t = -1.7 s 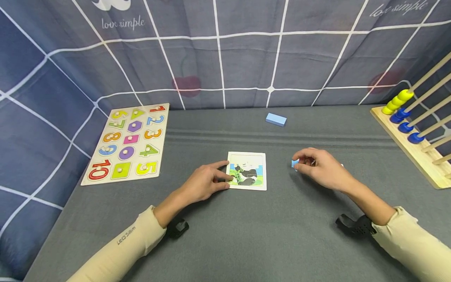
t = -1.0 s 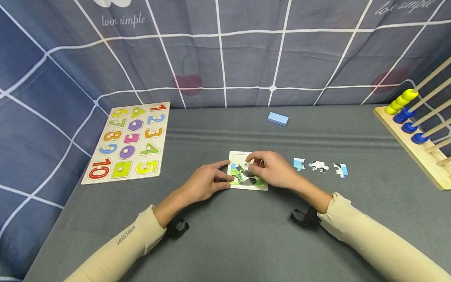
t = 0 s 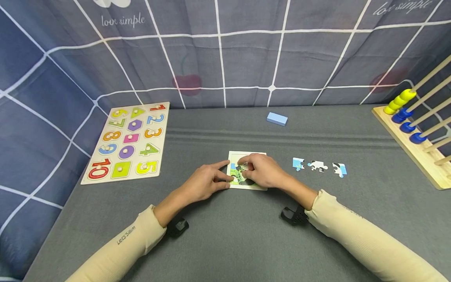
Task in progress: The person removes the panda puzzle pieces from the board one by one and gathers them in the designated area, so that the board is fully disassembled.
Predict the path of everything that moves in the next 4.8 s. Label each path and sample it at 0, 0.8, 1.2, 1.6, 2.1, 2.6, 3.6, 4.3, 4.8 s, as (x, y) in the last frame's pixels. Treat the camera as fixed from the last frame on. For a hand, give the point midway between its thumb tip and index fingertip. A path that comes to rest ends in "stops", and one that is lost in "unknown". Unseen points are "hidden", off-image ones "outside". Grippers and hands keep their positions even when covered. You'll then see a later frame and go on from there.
blue and green bamboo puzzle piece: (236, 168) (236, 167) (236, 168) (237, 167) (237, 167) (237, 168) (241, 166) (262, 175) (287, 178)
right hand: (238, 170) (238, 168) (238, 169) (238, 170) (237, 169) (238, 170) (242, 167) (263, 176) (290, 179)

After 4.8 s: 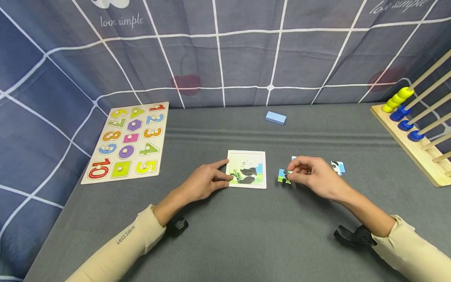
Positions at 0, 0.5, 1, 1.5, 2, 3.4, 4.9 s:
blue and green bamboo puzzle piece: (285, 176) (297, 181) (298, 180) (298, 180) (298, 180) hidden hidden
right hand: (288, 177) (299, 181) (302, 181) (300, 179) (300, 179) (253, 168) (245, 167)

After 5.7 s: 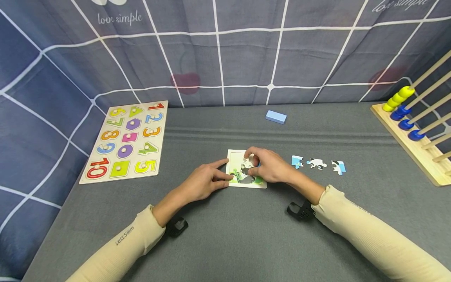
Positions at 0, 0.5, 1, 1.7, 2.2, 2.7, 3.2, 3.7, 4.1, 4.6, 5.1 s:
black and white panda puzzle piece: (246, 166) (247, 166) (248, 166) (251, 167) (254, 168) (264, 168) (290, 174) (314, 179) (317, 182) stops
right hand: (245, 167) (245, 166) (247, 165) (247, 164) (253, 165) (261, 167) (288, 172) (313, 175) (317, 178) stops

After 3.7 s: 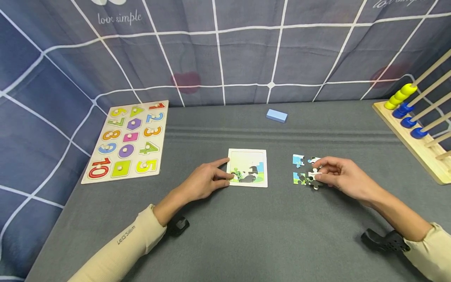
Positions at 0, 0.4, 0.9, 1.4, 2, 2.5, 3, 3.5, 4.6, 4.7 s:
right hand: (314, 174) (318, 177) (319, 178) (318, 179) (318, 177) (297, 169) (265, 167) (252, 168) stops

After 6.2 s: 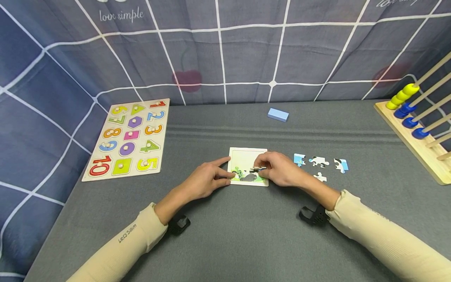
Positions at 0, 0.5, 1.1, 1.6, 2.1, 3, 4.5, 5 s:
blue, black and white puzzle piece: (258, 168) (258, 166) (259, 165) (265, 165) (289, 165) (339, 181) stops
right hand: (257, 173) (255, 168) (255, 165) (263, 166) (286, 167) (338, 181) (340, 184) (319, 180)

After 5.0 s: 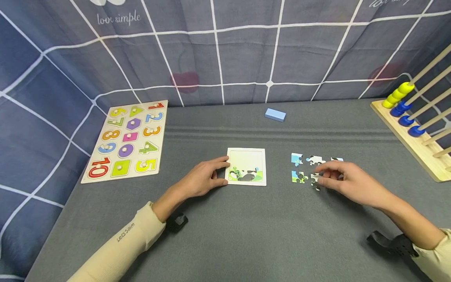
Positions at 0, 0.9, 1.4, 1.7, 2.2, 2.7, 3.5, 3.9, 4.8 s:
right hand: (316, 179) (250, 175) (234, 174) (233, 175) (234, 174) (234, 174) (234, 174) (237, 173) (237, 171)

